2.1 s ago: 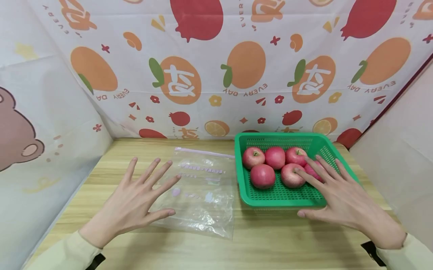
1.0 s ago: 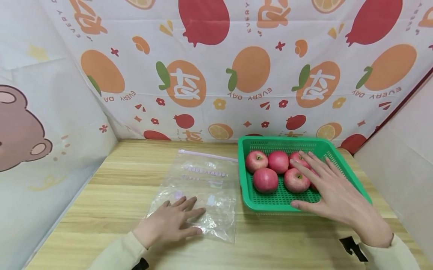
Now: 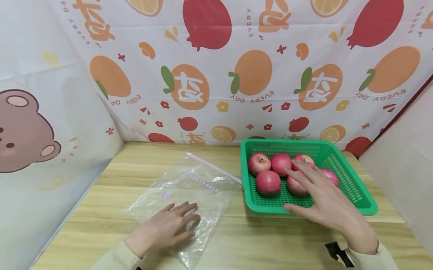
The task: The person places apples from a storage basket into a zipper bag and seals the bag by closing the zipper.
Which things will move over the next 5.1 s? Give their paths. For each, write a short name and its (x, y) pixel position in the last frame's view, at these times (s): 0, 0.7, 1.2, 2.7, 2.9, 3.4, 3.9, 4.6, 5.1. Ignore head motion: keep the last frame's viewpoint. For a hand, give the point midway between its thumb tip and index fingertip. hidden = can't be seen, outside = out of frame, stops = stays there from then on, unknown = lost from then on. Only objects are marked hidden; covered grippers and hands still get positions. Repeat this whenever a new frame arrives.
clear zipper bag: (187, 202) (184, 205) (177, 206) (172, 206) (172, 206) (167, 195) (162, 185) (178, 172) (193, 168)
left hand: (185, 227) (191, 227) (186, 234) (207, 237) (203, 235) (185, 215) (166, 197) (165, 183) (175, 175)
right hand: (275, 189) (259, 196) (248, 200) (243, 201) (242, 201) (242, 202) (239, 203) (216, 191) (210, 176)

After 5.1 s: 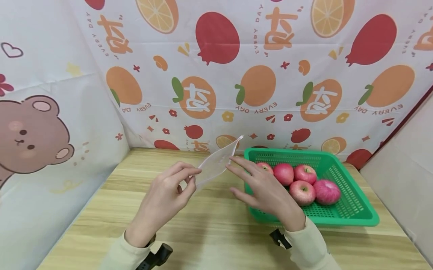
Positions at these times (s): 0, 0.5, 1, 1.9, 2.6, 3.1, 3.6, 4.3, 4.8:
clear zipper bag: (202, 171) (207, 168) (208, 178) (208, 184) (201, 190) (201, 191) (197, 193) (195, 187) (193, 186)
left hand: (184, 177) (187, 174) (187, 170) (181, 168) (176, 172) (180, 174) (182, 175) (177, 168) (178, 166)
right hand: (217, 180) (218, 176) (224, 186) (229, 189) (233, 189) (236, 186) (238, 180) (247, 165) (251, 158)

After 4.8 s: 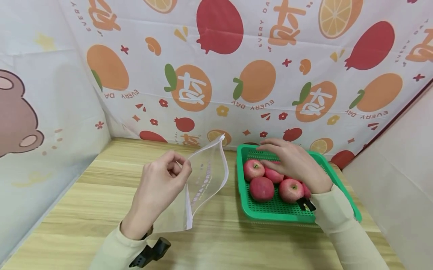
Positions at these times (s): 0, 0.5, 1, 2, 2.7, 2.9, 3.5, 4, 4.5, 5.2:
clear zipper bag: (191, 189) (194, 189) (194, 190) (193, 191) (194, 188) (195, 189) (195, 190) (201, 189) stops
left hand: (174, 167) (177, 167) (179, 170) (178, 171) (178, 168) (178, 169) (179, 170) (184, 171) stops
right hand: (248, 158) (245, 158) (241, 161) (236, 171) (236, 171) (236, 171) (236, 172) (237, 172) (238, 171) (239, 167)

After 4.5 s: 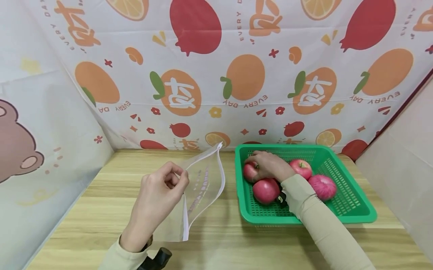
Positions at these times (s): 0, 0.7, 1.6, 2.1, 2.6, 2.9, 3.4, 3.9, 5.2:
clear zipper bag: (191, 197) (191, 196) (194, 195) (194, 195) (196, 193) (197, 192) (199, 190) (202, 187) (209, 182)
red apple: (253, 172) (253, 169) (254, 158) (255, 154) (256, 150) (256, 147) (253, 146) (250, 146) (242, 151)
left hand: (172, 179) (173, 178) (176, 176) (175, 177) (177, 175) (179, 174) (181, 173) (184, 171) (195, 164)
right hand: (237, 173) (237, 169) (240, 157) (241, 153) (244, 149) (244, 146) (243, 146) (242, 145) (234, 149)

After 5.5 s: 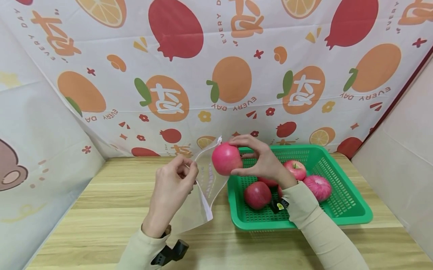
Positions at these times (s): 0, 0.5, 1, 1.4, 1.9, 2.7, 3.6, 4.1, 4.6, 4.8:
clear zipper bag: (198, 188) (202, 191) (203, 192) (201, 192) (199, 194) (191, 199) (188, 202) stops
red apple: (227, 159) (224, 164) (223, 171) (220, 176) (219, 179) (175, 204) stops
left hand: (184, 169) (191, 168) (192, 167) (190, 166) (188, 167) (174, 171) (168, 175) (169, 178) stops
right hand: (219, 157) (217, 164) (212, 173) (208, 179) (203, 182) (210, 171) (234, 160) (237, 165) (241, 170) (243, 171)

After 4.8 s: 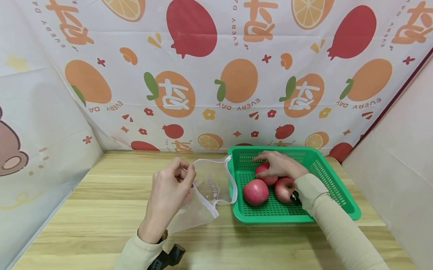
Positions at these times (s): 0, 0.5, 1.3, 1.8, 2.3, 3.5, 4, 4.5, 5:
red apple: (266, 174) (266, 174) (267, 172) (264, 164) (261, 162) (260, 170) (261, 166) (260, 163) (259, 162)
right hand: (243, 169) (247, 172) (248, 170) (245, 162) (245, 159) (244, 166) (246, 163) (246, 160) (245, 158)

